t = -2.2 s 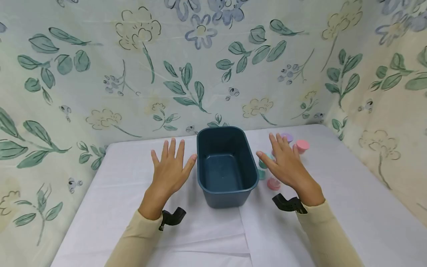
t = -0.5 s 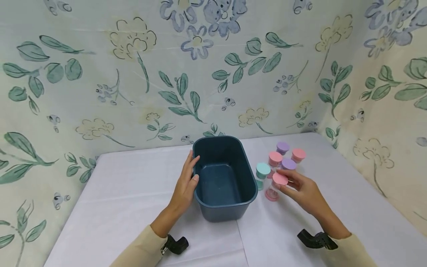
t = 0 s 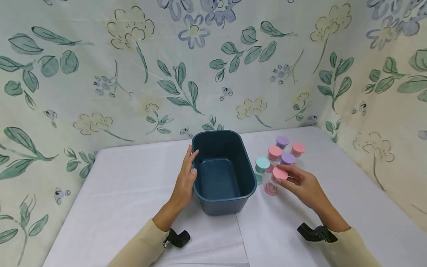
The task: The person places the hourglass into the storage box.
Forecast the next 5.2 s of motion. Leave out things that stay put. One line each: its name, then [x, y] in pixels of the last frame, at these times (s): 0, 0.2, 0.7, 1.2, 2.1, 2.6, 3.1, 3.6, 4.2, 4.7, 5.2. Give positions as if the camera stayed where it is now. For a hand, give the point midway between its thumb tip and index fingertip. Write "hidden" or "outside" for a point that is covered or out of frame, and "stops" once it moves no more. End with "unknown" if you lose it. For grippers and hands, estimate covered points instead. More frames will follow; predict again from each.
pink hourglass: [276, 182] [276, 182] [279, 168] [280, 161] [270, 152] [261, 145] [246, 147] [232, 152] [221, 163] [216, 170] [213, 173]
left hand: [199, 160] [199, 160] [203, 153] [202, 151] [201, 155] stops
right hand: [282, 175] [283, 175] [286, 160] [288, 152] [279, 141] [268, 133] [251, 135] [236, 142] [223, 155] [218, 162] [214, 166]

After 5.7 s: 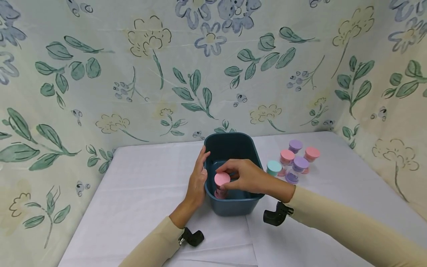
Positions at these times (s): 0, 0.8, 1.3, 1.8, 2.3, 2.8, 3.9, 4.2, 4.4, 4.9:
right hand: [222, 180] [222, 187] [222, 189] [221, 189] [219, 187] [220, 181] [237, 170] [242, 167] [246, 166] [255, 163]

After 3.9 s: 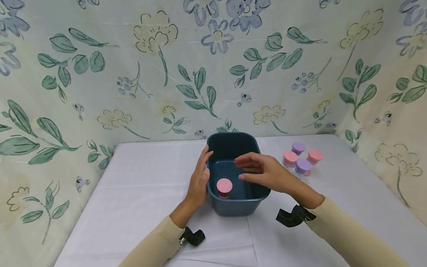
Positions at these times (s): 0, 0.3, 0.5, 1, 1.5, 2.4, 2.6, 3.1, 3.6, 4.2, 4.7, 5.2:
right hand: [241, 170] [247, 168] [251, 167] [260, 164] [268, 161] [278, 159] [279, 159] [281, 159] [279, 162] [277, 164] [275, 167] [275, 170]

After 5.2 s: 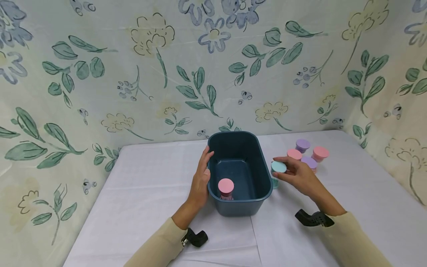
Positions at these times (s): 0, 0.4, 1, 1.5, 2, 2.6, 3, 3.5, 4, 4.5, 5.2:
teal hourglass: [276, 175] [277, 177] [276, 173] [279, 166] [281, 164] [286, 157] [286, 152] [280, 146] [267, 144] [255, 148] [241, 155]
right hand: [277, 167] [277, 168] [277, 164] [281, 158] [283, 155] [288, 148] [288, 142] [283, 134] [269, 132] [256, 136] [242, 145]

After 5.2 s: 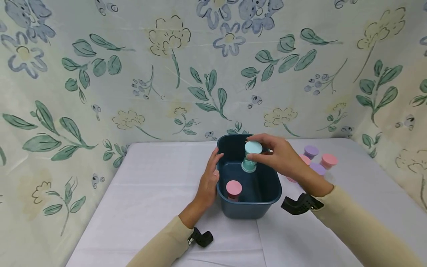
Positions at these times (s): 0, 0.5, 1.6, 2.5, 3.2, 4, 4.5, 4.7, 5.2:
teal hourglass: [252, 157] [244, 160] [238, 170] [238, 173] [237, 175] stops
right hand: [251, 148] [246, 151] [241, 164] [240, 169] [239, 174] stops

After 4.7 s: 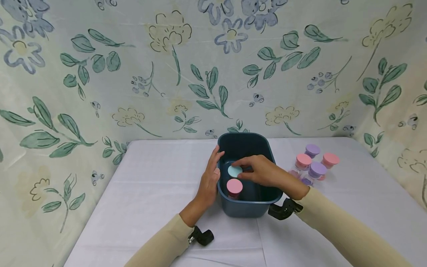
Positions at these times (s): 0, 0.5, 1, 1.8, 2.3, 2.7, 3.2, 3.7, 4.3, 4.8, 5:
right hand: [238, 172] [238, 171] [239, 169] [244, 158] [253, 158] [260, 156] [269, 153] [285, 149] [302, 144] [317, 140] [317, 141]

